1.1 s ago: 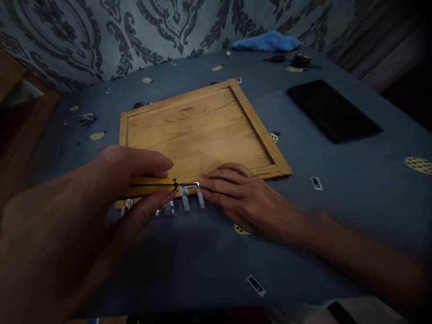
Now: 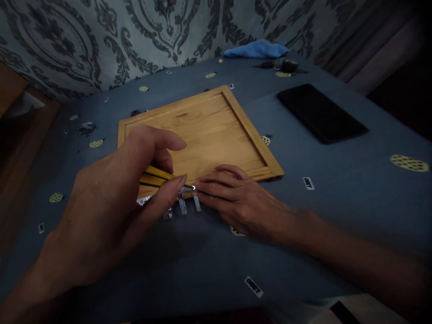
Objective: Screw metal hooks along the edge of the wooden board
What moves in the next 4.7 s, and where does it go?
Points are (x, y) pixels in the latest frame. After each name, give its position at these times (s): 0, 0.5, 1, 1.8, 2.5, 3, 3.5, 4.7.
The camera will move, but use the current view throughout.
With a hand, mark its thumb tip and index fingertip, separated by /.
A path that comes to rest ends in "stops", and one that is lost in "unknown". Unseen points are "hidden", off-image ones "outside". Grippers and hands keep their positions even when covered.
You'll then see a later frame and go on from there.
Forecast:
yellow and black screwdriver: (159, 178) (160, 174) (164, 170) (170, 158) (168, 160) (169, 159) (170, 157) (173, 163)
left hand: (175, 180)/(180, 148) (173, 175)/(175, 141) (186, 174)/(178, 140) (183, 169)/(193, 124) (181, 164)/(187, 137) unknown

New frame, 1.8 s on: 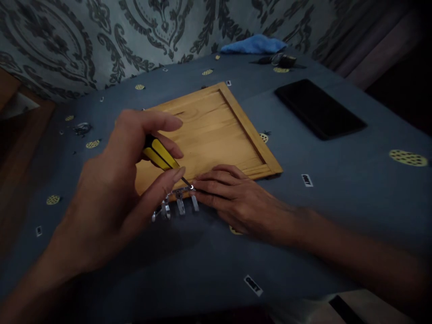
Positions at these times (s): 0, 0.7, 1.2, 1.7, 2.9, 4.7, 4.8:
left hand: (178, 169)/(187, 123) (177, 164)/(182, 137) unknown

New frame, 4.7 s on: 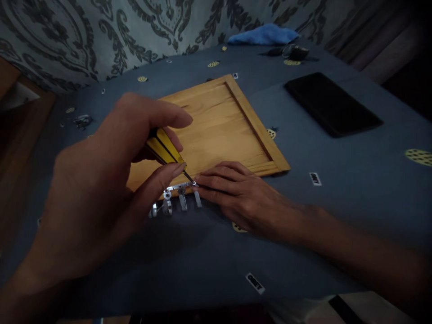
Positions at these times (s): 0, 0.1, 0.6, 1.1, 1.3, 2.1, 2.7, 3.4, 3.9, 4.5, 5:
yellow and black screwdriver: (168, 151) (168, 151) (171, 155) (176, 156) (176, 156) (153, 135) (163, 161) (162, 158) stops
left hand: (177, 160)/(186, 123) (176, 162)/(187, 125) (179, 169)/(190, 132) (180, 169)/(195, 130) (188, 171)/(202, 131) (162, 143)/(159, 126) (161, 164)/(161, 159) (195, 205)/(197, 168) (196, 205)/(202, 167) stops
right hand: (213, 199)/(192, 191) (213, 199)/(192, 191) (212, 199)/(191, 191) (211, 199)/(190, 192) (212, 199)/(189, 192) (213, 199)/(192, 193) (214, 197)/(189, 193) (214, 202)/(190, 196) (212, 200)/(191, 194) (217, 191)/(198, 189) (215, 194)/(196, 190)

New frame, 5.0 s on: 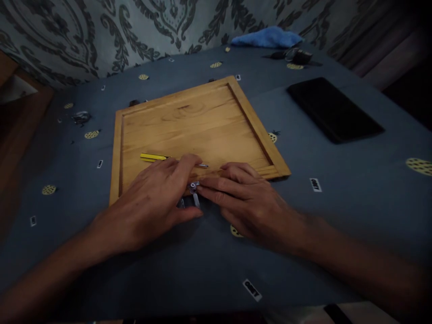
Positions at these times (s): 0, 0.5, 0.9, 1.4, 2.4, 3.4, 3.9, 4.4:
left hand: (193, 208)/(202, 171) (193, 207)/(201, 172) (197, 209)/(201, 175) (155, 158)/(161, 159) (149, 158)/(151, 158) unknown

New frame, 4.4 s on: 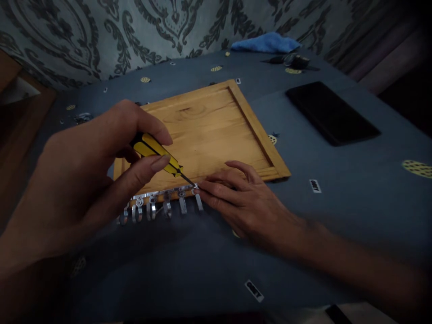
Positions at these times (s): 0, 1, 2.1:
yellow and black screwdriver: (161, 157) (172, 152) (176, 155)
left hand: (166, 159)/(169, 140) (189, 161)/(192, 128) (192, 170)/(200, 129)

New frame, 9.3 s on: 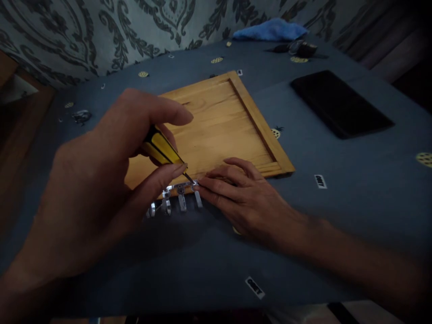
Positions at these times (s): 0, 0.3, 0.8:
left hand: (180, 164)/(184, 120) (179, 166)/(185, 124) (184, 163)/(194, 129)

